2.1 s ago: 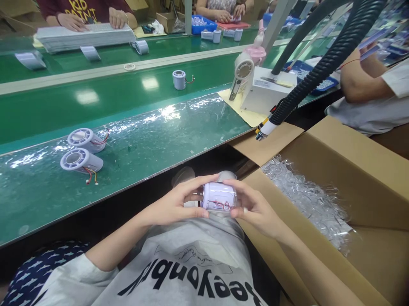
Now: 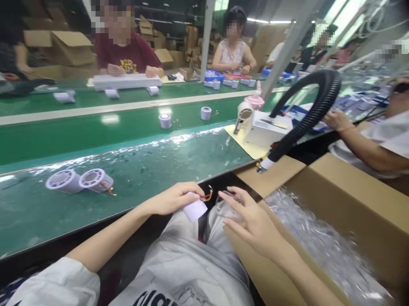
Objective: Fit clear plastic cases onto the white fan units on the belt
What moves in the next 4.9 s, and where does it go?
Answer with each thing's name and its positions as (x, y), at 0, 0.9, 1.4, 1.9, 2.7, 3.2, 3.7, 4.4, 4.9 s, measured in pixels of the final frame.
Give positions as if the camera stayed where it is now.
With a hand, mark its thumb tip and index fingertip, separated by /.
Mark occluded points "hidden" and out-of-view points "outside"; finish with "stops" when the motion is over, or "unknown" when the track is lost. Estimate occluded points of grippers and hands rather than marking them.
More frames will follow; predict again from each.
white fan unit: (194, 208) (218, 215) (219, 221) (219, 224) (226, 218) (253, 223) (220, 210) (212, 216) (214, 210)
clear plastic case: (229, 208) (223, 216) (224, 222) (223, 226) (277, 250) outside hidden hidden hidden
left hand: (199, 193)/(203, 198) (217, 227)/(220, 198) (215, 245)/(226, 204) (212, 247)/(227, 206) (215, 225)/(221, 206) (232, 208)/(235, 210) (212, 195)/(215, 201) (217, 211)/(218, 215) (219, 221)/(220, 205)
right hand: (228, 215)/(219, 195) (226, 231)/(223, 213) (229, 237)/(227, 212) (232, 221)/(228, 215) (295, 248)/(283, 241) unknown

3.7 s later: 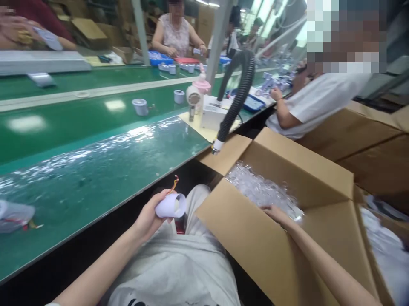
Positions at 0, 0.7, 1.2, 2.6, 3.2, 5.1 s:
white fan unit: (171, 206) (172, 212) (175, 205) (181, 218) (181, 220) hidden
clear plastic case: hidden (193, 202) (192, 204) (187, 217) (185, 219) hidden
left hand: (170, 190)/(176, 195) (178, 205)/(181, 207) (181, 213)/(182, 197) (175, 246)/(185, 199) (174, 248)/(183, 200) unknown

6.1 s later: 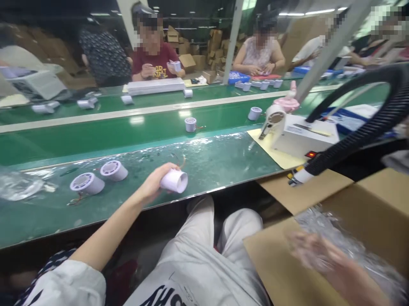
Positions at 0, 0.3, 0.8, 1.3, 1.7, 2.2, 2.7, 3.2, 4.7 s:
white fan unit: (174, 181) (228, 233) (236, 231) (247, 233) (247, 233) (251, 240) (251, 243) (252, 245) (224, 148)
clear plastic case: (305, 248) (253, 223) (253, 225) (252, 235) (252, 236) (256, 242) (256, 246) (256, 247) (226, 148)
left hand: (176, 168)/(179, 173) (239, 223)/(239, 228) (244, 227)/(246, 230) (246, 256)/(255, 223) (246, 247)/(251, 215) (244, 264)/(259, 223) (244, 266)/(258, 225) (241, 268)/(259, 225) (228, 156)/(219, 145)
right hand: (304, 234)/(284, 239) (252, 234)/(242, 214) (258, 241)/(244, 228) (265, 227)/(274, 247) (255, 255)/(254, 233) (261, 260)/(259, 232) (266, 249)/(258, 234) (267, 231)/(252, 247) (343, 238)/(337, 235)

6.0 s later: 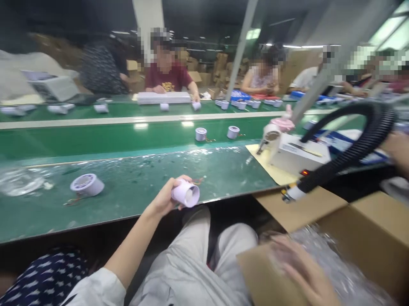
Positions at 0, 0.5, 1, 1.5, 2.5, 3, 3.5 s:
white fan unit: (186, 194) (235, 236) (242, 240) (245, 252) (242, 260) stops
clear plastic case: hidden (248, 245) (245, 244) (248, 255) (246, 264) (244, 264) (245, 267)
left hand: (184, 180)/(190, 184) (246, 246)/(245, 230) (243, 259)/(249, 228) (243, 278)/(261, 235) (236, 289)/(258, 241) (234, 289)/(256, 241) (232, 288)/(255, 246)

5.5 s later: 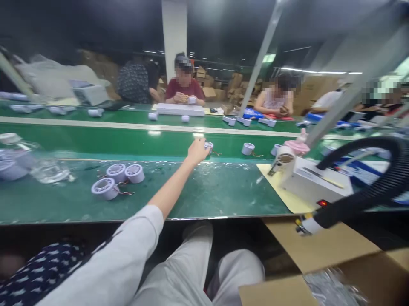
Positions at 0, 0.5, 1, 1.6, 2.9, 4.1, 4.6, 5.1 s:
white fan unit: (208, 147) (251, 150) stops
white fan unit: (135, 173) (136, 171) (192, 187) (240, 266) (250, 288) (248, 293) (277, 250) (283, 238)
clear plastic case: (208, 149) (251, 151) stops
clear plastic case: hidden hidden (309, 297) (257, 278) (255, 293) (253, 300) (278, 254) (283, 241)
left hand: (208, 147)/(203, 142) (148, 170)/(136, 166) (200, 189)/(195, 190) (254, 279)/(252, 267) outside/(264, 269) outside/(265, 276) (278, 260)/(290, 232) (288, 248)/(294, 230)

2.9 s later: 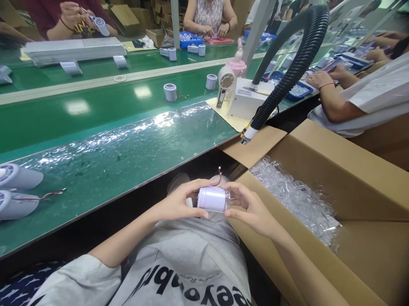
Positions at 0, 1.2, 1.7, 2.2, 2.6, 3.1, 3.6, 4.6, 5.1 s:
white fan unit: (212, 200) (213, 203) (231, 165) (234, 156) (230, 179) (226, 201) (223, 206) (155, 93) (161, 93)
white fan unit: (16, 206) (16, 206) (16, 206) (16, 206) (16, 206) (16, 206) (16, 206) (16, 206) (40, 198)
clear plastic case: (218, 200) (219, 204) (232, 168) (234, 158) (233, 181) (229, 201) (225, 206) (157, 95) (162, 95)
left hand: (210, 220)/(219, 182) (208, 225)/(219, 187) (229, 171)/(236, 148) (236, 160)/(239, 146) (235, 190)/(236, 166) (221, 221)/(232, 183) (216, 221)/(226, 186) (149, 95)/(141, 88) (21, 204)/(25, 183)
right hand: (223, 211)/(221, 190) (226, 184)/(211, 213) (240, 161)/(227, 170) (242, 152)/(232, 159) (251, 173)/(232, 176) (237, 217)/(232, 189) (228, 221)/(220, 190) unknown

